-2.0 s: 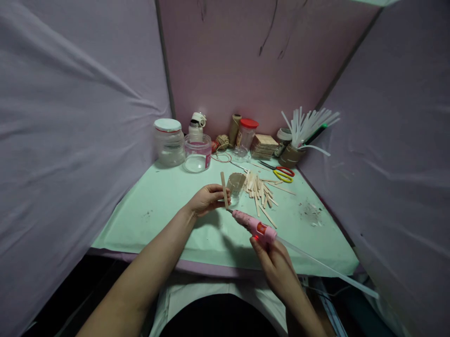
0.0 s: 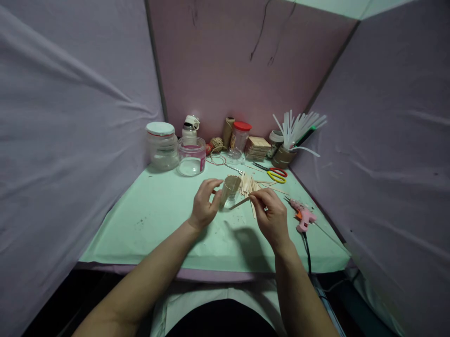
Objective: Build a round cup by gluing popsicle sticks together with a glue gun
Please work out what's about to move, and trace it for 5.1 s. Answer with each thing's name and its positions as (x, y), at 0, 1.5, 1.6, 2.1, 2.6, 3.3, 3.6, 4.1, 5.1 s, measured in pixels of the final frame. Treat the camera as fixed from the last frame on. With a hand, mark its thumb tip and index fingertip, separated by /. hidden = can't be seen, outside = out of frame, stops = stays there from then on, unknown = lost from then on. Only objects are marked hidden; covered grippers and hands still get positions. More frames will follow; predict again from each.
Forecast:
wooden popsicle stick: (240, 203) (229, 199) (229, 199) (228, 199) hidden hidden hidden hidden hidden
left hand: (222, 191)/(226, 181) (229, 190)/(235, 190) (229, 191)/(234, 190) (228, 193)/(234, 189) (227, 197)/(235, 188) (228, 196)/(234, 189) (229, 195)/(235, 189) (228, 197)/(234, 189) (228, 208)/(231, 185)
right hand: (252, 197)/(248, 199) (233, 195)/(232, 199) (233, 195)/(232, 198) (233, 196)/(231, 192) (235, 194)/(232, 188) stops

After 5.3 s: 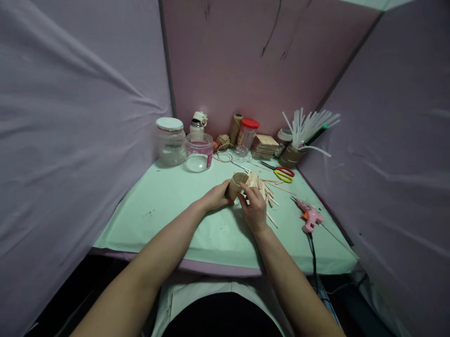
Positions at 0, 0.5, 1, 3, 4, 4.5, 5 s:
left hand: (234, 203)/(236, 184) (240, 198)/(238, 182) (242, 206)/(241, 186) (219, 171)/(233, 182) (222, 172)/(238, 181) (225, 172)/(236, 178) (221, 171)/(235, 178)
right hand: (241, 193)/(239, 183) (240, 193)/(251, 177) (240, 192)/(244, 182) (230, 201)/(232, 192) (238, 192)/(237, 190) (238, 194)/(238, 187) (233, 198)/(235, 186)

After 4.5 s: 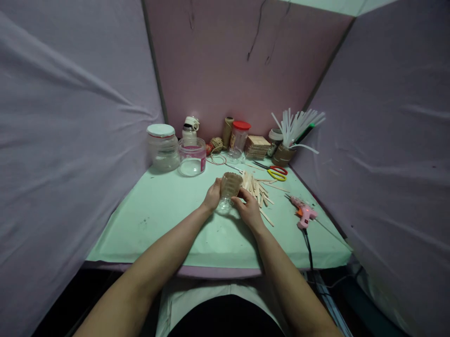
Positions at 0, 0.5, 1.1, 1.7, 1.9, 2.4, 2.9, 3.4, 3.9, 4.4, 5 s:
pink hot glue gun: (304, 213) (304, 213) (304, 213) (304, 213) (304, 213) (304, 213) (304, 213) (304, 213) (306, 210) (307, 206) (271, 230)
wooden popsicle stick: hidden hidden hidden hidden (255, 185) (256, 184) (230, 209) (227, 208) (227, 205) (228, 207) (225, 214)
left hand: (219, 175)/(230, 181) (215, 174)/(229, 180) (207, 173)/(218, 179) (208, 173)/(218, 179) (209, 172)/(218, 179) (218, 189)/(218, 186) (233, 212)/(232, 208) (230, 208)/(228, 206) (229, 207)/(227, 204) (232, 209)/(230, 207) (228, 215)/(226, 213)
right hand: (233, 196)/(233, 189) (229, 201)/(230, 188) (250, 188)/(250, 179) (249, 190)/(246, 195) (258, 188)/(252, 188) (259, 194)/(261, 191) (237, 219)/(238, 214) (256, 210)/(252, 209) (299, 213)/(304, 219) (302, 219)/(300, 219) (261, 239)/(253, 236)

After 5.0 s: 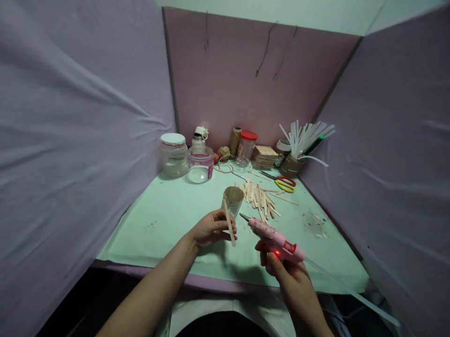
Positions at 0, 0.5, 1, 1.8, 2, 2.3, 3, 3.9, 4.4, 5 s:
pink hot glue gun: (277, 242) (265, 240) (265, 240) (264, 240) (263, 239) (262, 241) (263, 244) (261, 247) (321, 226) (317, 221)
wooden popsicle stick: (229, 223) (231, 223) (231, 224) (231, 225) (231, 222) (230, 219) (228, 216) (227, 212) (224, 211) (219, 202)
left hand: (232, 224)/(231, 222) (234, 227)/(234, 221) (234, 227)/(236, 222) (233, 227)/(235, 222) (233, 225)/(234, 221) (233, 221)/(233, 216) (232, 219)/(231, 215) (230, 216)/(229, 212) (228, 213)/(226, 210) (224, 206)/(222, 202)
right hand: (266, 252)/(258, 247) (260, 249)/(252, 243) (259, 249)/(254, 245) (258, 250)/(254, 251) (257, 250)/(254, 252) (257, 251)/(254, 256) (255, 254)/(249, 243) (255, 256)/(251, 245) (317, 220)/(309, 226) (310, 221)/(314, 230)

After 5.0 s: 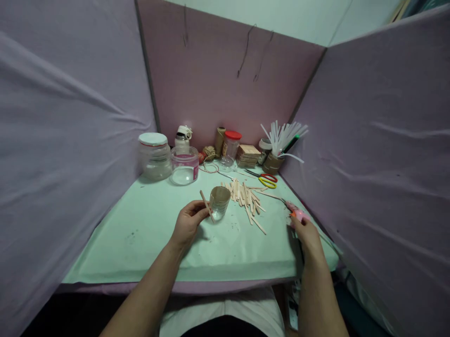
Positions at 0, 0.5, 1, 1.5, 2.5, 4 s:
wooden popsicle stick: (207, 205) (216, 212) (219, 219) (224, 214) (219, 212) (218, 210)
left hand: (211, 208)/(209, 204) (218, 215)/(218, 211) (222, 217)/(221, 216) (204, 199)/(208, 186) (220, 200)/(224, 204) (221, 201)/(223, 205)
right hand: (292, 215)/(295, 223) (231, 207)/(228, 206) (217, 201)/(221, 204) (232, 202)/(232, 208) (223, 205)/(225, 207) (223, 205)/(222, 204)

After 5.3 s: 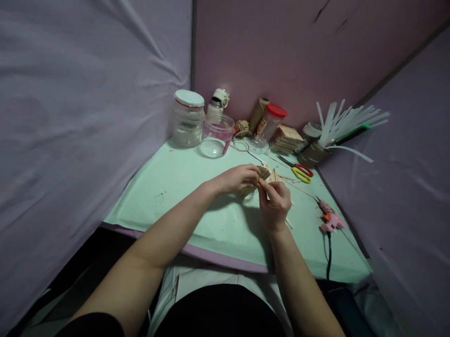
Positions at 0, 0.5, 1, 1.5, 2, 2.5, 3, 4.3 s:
left hand: (257, 185)/(258, 187) (257, 186)/(257, 187) (254, 185)/(254, 188) (255, 185)/(255, 188) (254, 185)/(256, 186) (255, 184)/(256, 186) (255, 184)/(257, 186) (253, 193)/(254, 174)
right hand: (260, 184)/(257, 180) (262, 187)/(264, 176) (247, 190)/(259, 174) (245, 193)/(256, 181) stops

